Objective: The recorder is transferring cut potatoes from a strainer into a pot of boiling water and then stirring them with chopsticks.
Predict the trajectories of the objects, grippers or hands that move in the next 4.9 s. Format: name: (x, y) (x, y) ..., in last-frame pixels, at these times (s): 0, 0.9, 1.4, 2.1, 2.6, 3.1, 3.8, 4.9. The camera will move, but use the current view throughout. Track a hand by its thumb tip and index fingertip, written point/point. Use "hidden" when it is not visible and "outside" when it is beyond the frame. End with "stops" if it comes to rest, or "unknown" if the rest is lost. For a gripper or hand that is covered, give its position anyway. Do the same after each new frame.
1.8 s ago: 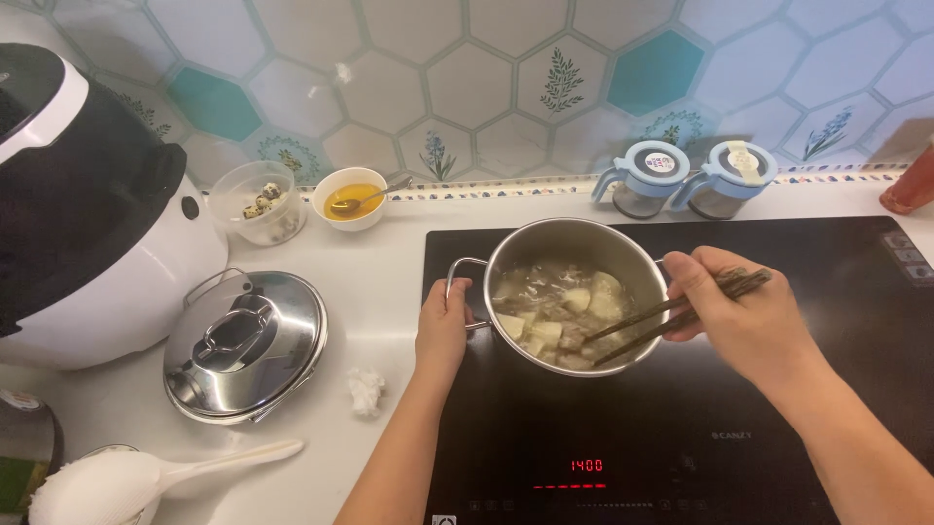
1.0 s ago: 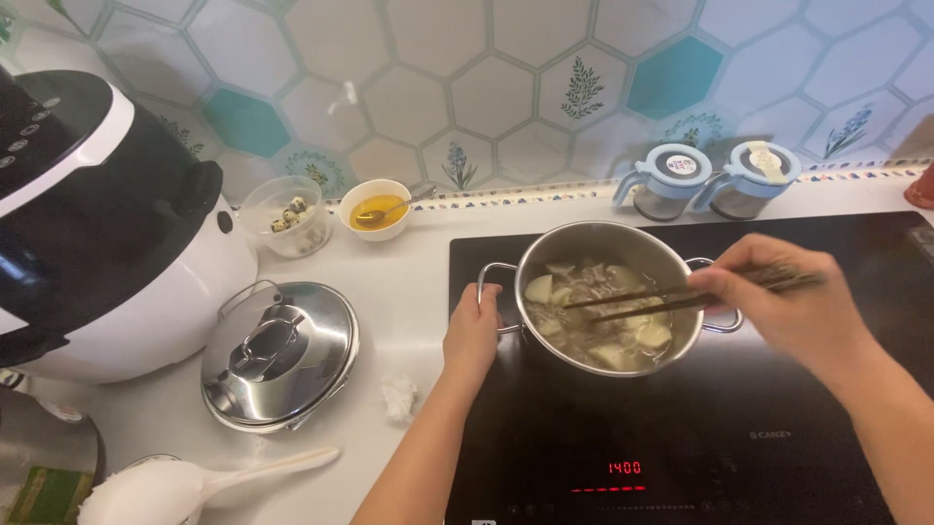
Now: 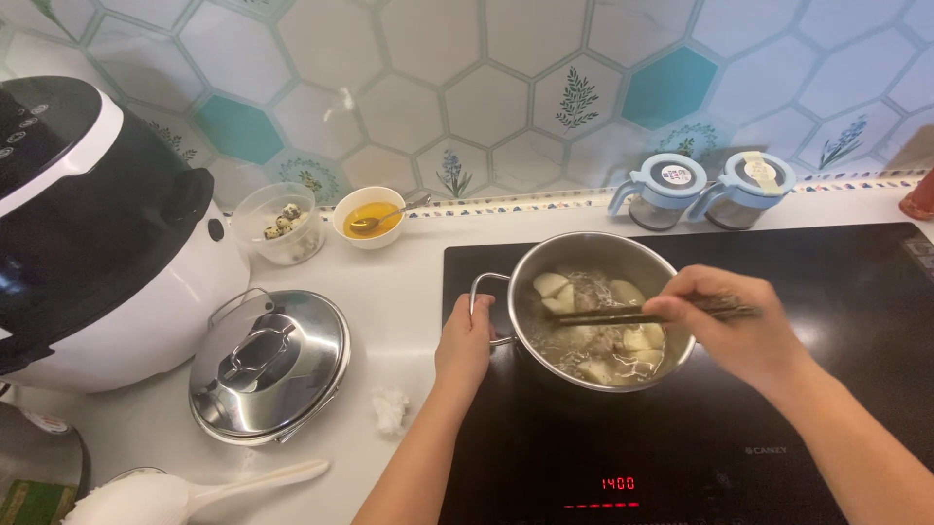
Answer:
pair of dark chopsticks: (651, 314) (682, 324) (668, 288) (679, 299) (696, 301) (711, 299) (675, 350) (705, 279)
right hand: (657, 310)/(656, 303) (686, 310)/(682, 312) (667, 291)/(666, 285) (685, 281)/(682, 285) (708, 286)/(705, 288) (705, 247)/(707, 286) (676, 363)/(681, 352) (704, 252)/(708, 267)

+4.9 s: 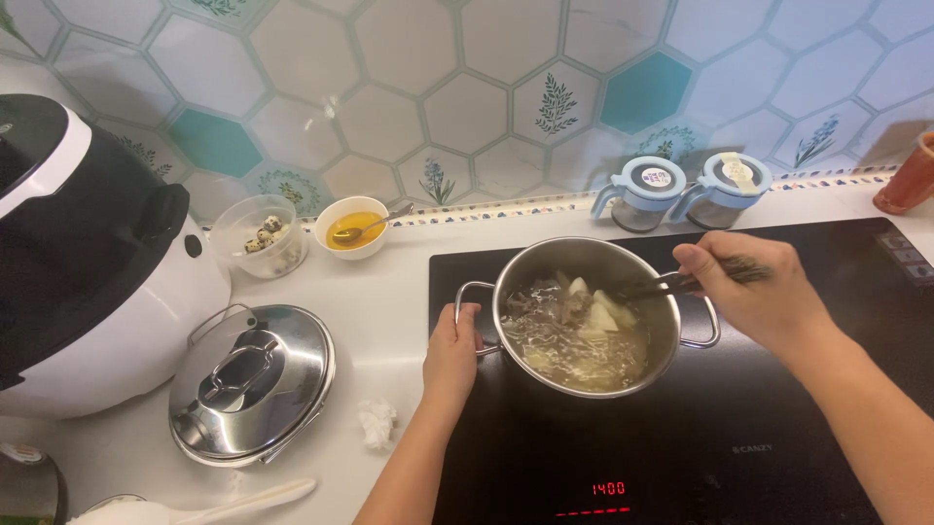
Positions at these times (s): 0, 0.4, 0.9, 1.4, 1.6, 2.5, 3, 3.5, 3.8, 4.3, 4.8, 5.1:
pair of dark chopsticks: (686, 281) (718, 286) (707, 294) (612, 300) (630, 305) (673, 296) (656, 336) (699, 277) (688, 314) (731, 313) (643, 355) (661, 316)
left hand: (466, 309)/(480, 315) (465, 309)/(480, 313) (458, 311)/(455, 307) (464, 316)/(464, 307) (463, 315)/(467, 308) stops
right hand: (684, 255)/(688, 270) (744, 223)/(733, 261) (717, 248)/(715, 274) (600, 287)/(609, 298) (634, 281)/(634, 294) (673, 292)/(673, 286) (666, 322)/(659, 321) (708, 266)/(707, 267) (672, 281)/(681, 309) (748, 264)/(754, 290) (639, 372)/(652, 362) (658, 329)/(669, 323)

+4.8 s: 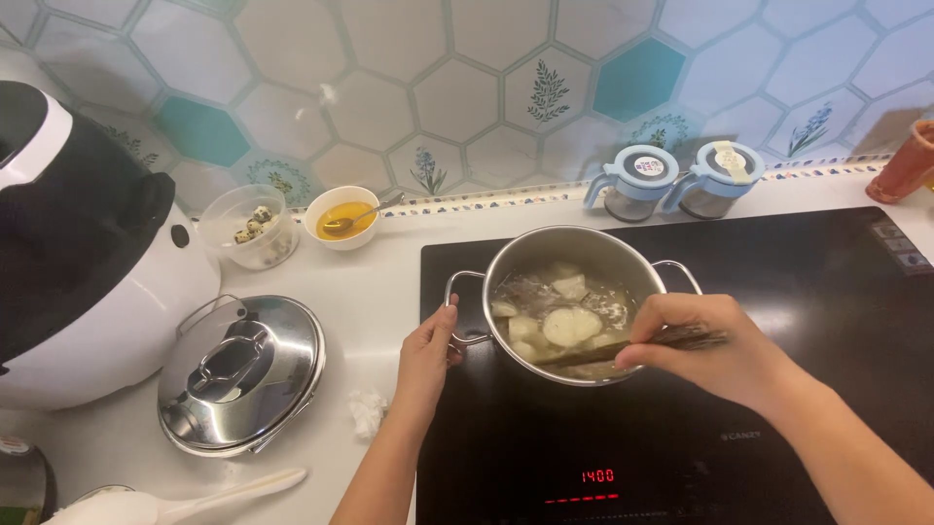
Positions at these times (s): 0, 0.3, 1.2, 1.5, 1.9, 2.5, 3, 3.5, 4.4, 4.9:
pair of dark chopsticks: (633, 349) (652, 310) (653, 289) (596, 307) (680, 257) (663, 279) (685, 263) (677, 285) (670, 308) (648, 290)
right hand: (629, 365)/(643, 355) (649, 323)/(660, 316) (652, 260)/(661, 277) (589, 291)/(604, 306) (670, 242)/(683, 251) (673, 242)/(676, 260) (688, 239)/(700, 251) (677, 251)/(679, 266) (666, 285)/(665, 295) (660, 273)/(659, 277)

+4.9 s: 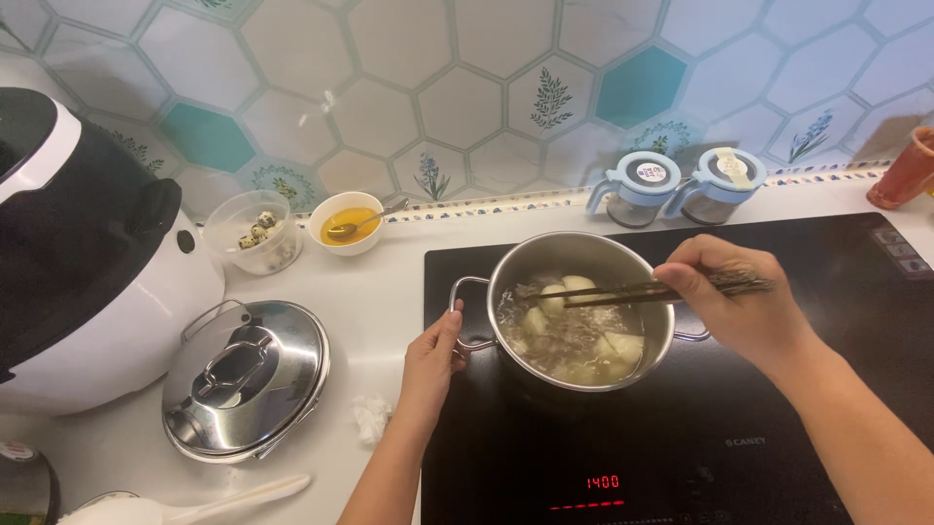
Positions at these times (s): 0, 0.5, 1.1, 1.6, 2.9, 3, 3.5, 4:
pair of dark chopsticks: (651, 292) (656, 267) (641, 321) (667, 256) (678, 287) (676, 291) (697, 300) (645, 340)
right hand: (663, 274)/(662, 278) (658, 251)/(659, 253) (647, 285)/(646, 296) (670, 224)/(677, 242) (662, 233)/(671, 272) (666, 231)/(671, 276) (726, 238)/(715, 274) (644, 347)/(652, 342)

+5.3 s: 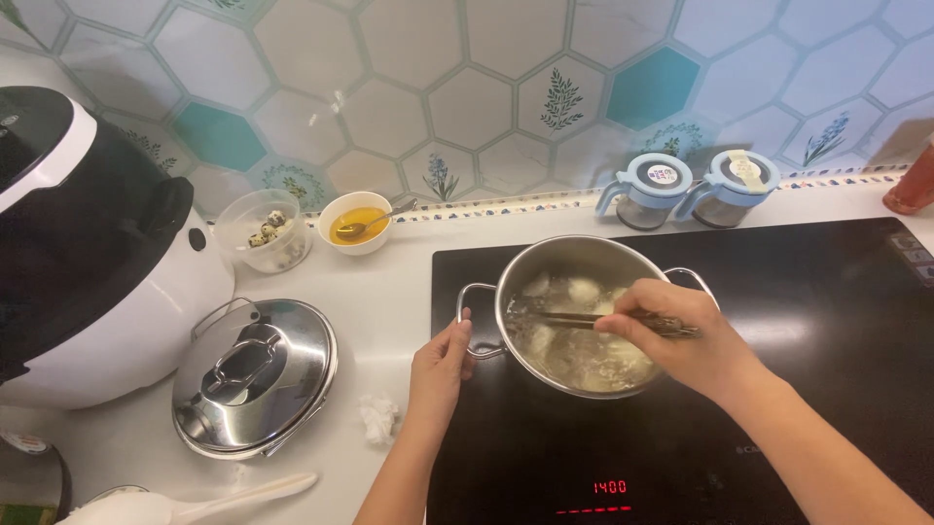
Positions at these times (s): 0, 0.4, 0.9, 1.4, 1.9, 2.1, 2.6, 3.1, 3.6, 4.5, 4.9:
pair of dark chopsticks: (613, 322) (667, 275) (652, 296) (640, 312) (658, 304) (671, 304) (645, 339) (707, 294) (722, 299) (739, 301) (718, 279)
left hand: (467, 324)/(466, 315) (464, 325)/(474, 317) (465, 326)/(475, 318) (466, 325)/(471, 317) (464, 327)/(474, 318) (464, 327)/(474, 318) (467, 327)/(476, 320) (468, 327)/(477, 323) (531, 455)/(518, 460) (559, 456)/(532, 467) (458, 329)/(465, 326)
right hand: (605, 317)/(619, 325) (655, 273)/(664, 270) (659, 277)/(661, 282) (645, 307)/(655, 317) (650, 282)/(654, 297) (676, 277)/(676, 286) (653, 352)/(652, 339) (694, 260)/(701, 276) (724, 245)/(729, 281) (734, 265)/(726, 289) (719, 272)/(714, 264)

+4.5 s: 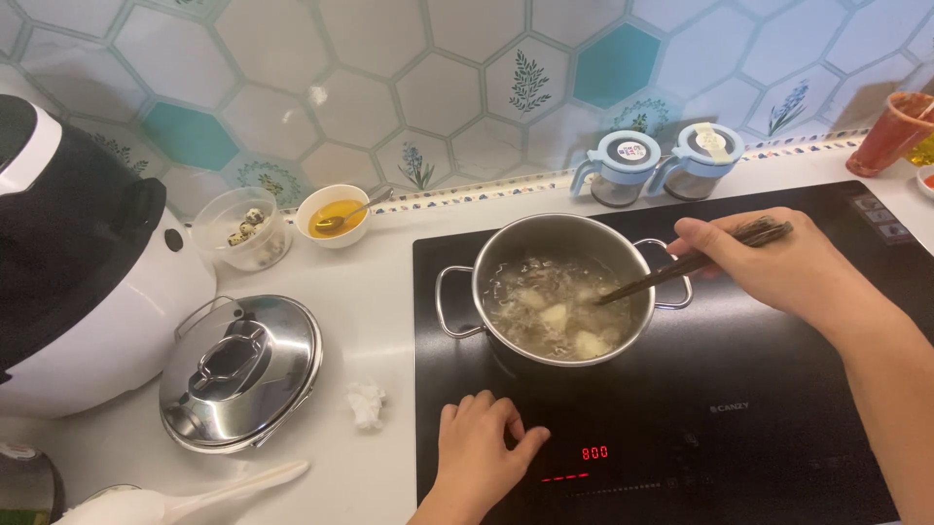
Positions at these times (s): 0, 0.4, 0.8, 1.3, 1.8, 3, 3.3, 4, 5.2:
pair of dark chopsticks: (692, 264) (672, 244) (639, 275) (624, 275) (611, 278) (662, 247) (608, 276) (656, 276) (653, 269)
left hand: (535, 428)/(509, 440) (431, 311)/(439, 309) (442, 316)/(444, 302) stops
right hand: (685, 229)/(680, 253) (673, 238)/(668, 230) (644, 261)/(636, 267) (628, 282)/(619, 272) (605, 279)/(602, 276) (665, 223)/(656, 233) (599, 257)/(597, 271) (645, 243)/(655, 268) (651, 277)/(660, 268)

